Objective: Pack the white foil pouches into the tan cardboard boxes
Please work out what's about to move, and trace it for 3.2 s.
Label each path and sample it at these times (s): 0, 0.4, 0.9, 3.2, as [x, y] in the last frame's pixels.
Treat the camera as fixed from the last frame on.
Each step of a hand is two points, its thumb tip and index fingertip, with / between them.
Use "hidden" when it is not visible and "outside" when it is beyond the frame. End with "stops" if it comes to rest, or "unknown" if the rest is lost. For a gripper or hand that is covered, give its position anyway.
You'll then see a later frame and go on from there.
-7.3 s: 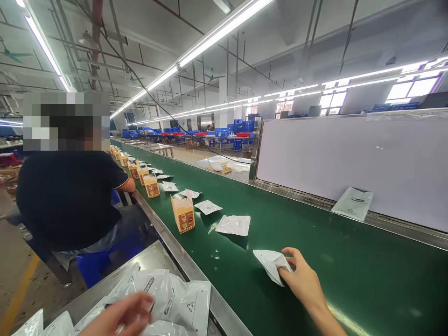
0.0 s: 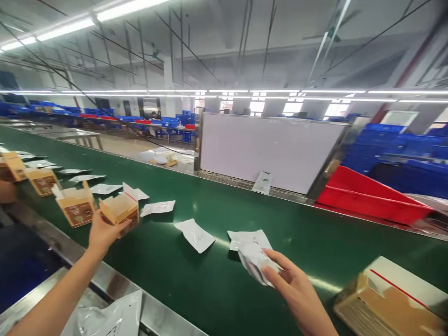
tan cardboard box: [120, 211] [219, 254] [261, 278] hidden
white foil pouch: [259, 263] [260, 286] hidden hidden
left hand: [134, 215]/[116, 211] [216, 260]/[206, 230] [248, 278]/[261, 264] [155, 258]/[149, 232]
right hand: [267, 264]/[261, 252] [290, 290]/[271, 264] [278, 291]/[263, 277] unknown

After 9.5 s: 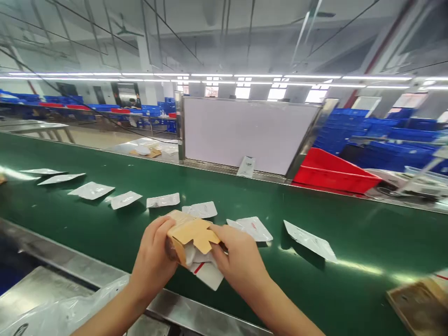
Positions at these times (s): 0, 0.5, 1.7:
tan cardboard box: [191, 240] [220, 241] [435, 305]
white foil pouch: [200, 210] [200, 210] [242, 224]
white foil pouch: [309, 241] [309, 241] [368, 264]
left hand: [175, 241]/[174, 222] [210, 252]/[223, 232] [241, 229]/[240, 221]
right hand: [210, 244]/[205, 237] [222, 252]/[209, 236] [326, 232]/[336, 233]

